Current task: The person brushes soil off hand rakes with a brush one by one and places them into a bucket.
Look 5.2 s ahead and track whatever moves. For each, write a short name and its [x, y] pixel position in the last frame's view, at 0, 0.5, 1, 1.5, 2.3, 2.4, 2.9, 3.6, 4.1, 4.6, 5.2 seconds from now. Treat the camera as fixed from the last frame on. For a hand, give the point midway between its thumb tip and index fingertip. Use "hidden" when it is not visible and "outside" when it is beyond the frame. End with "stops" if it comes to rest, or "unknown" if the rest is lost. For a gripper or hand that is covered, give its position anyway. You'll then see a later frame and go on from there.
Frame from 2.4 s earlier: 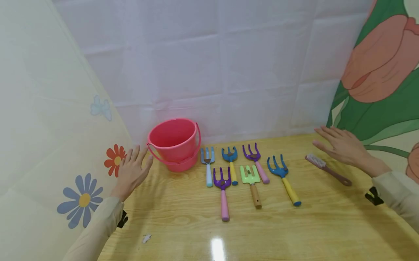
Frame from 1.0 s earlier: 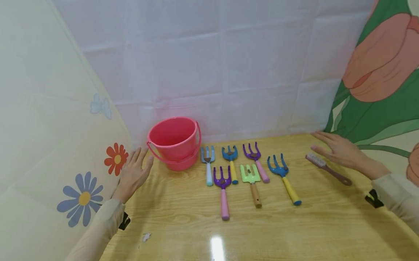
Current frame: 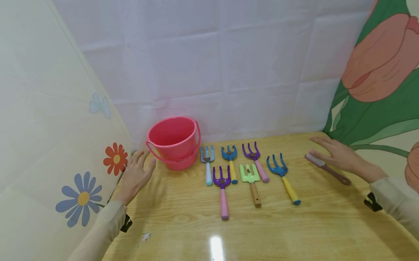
left hand: [152, 156] [153, 158] [155, 159] [157, 160] [162, 164] [162, 164] [164, 165] [166, 167] [167, 169] [169, 171] [172, 173]
right hand: [316, 146] [316, 148] [317, 149] [316, 150] [317, 152] [317, 152] [319, 152] [320, 153] [320, 153] [320, 155] [318, 157]

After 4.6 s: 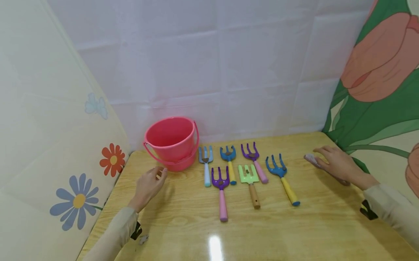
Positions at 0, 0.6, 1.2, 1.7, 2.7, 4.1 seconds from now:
left hand: [167, 172] [170, 174] [174, 176] [181, 174] [183, 178] [186, 179]
right hand: [319, 156] [318, 157] [316, 158] [319, 159] [323, 162] [321, 165]

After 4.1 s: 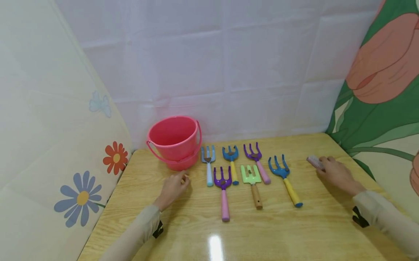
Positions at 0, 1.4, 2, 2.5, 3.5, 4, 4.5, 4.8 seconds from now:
left hand: [189, 178] [193, 180] [194, 180] [196, 180] [201, 179] [206, 175] [209, 176] [212, 177]

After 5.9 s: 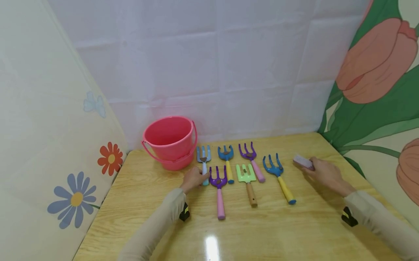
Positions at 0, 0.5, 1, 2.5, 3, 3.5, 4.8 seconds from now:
mauve scrub brush: [304, 162] [302, 162] [302, 160] [295, 156] [293, 155] [292, 156] [286, 155]
left hand: [209, 179] [208, 177] [209, 173] [206, 172] [209, 168] [207, 168] [206, 176]
right hand: [312, 169] [310, 168] [309, 166] [301, 159] [298, 159] [298, 160] [293, 160]

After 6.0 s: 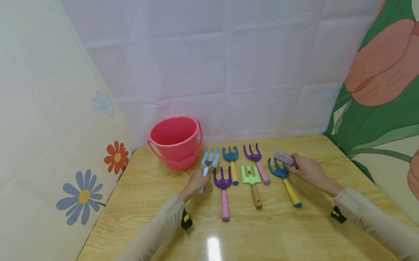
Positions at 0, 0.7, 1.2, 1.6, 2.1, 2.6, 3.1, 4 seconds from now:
mauve scrub brush: [285, 159] [279, 159] [273, 160] [271, 159] [269, 159] [264, 159] [262, 159] [259, 161]
right hand: [294, 164] [286, 165] [281, 165] [278, 164] [276, 163] [273, 163] [270, 164] [267, 164]

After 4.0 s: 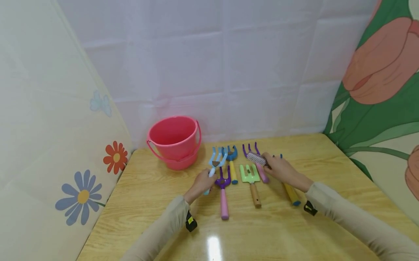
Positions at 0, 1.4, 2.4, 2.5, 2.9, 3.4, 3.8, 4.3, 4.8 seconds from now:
mauve scrub brush: [258, 159] [254, 163] [253, 161] [253, 161] [251, 160] [248, 161] [243, 161] [234, 162] [226, 165]
right hand: [266, 163] [266, 167] [262, 168] [261, 167] [259, 165] [254, 166] [250, 165] [241, 167] [232, 168]

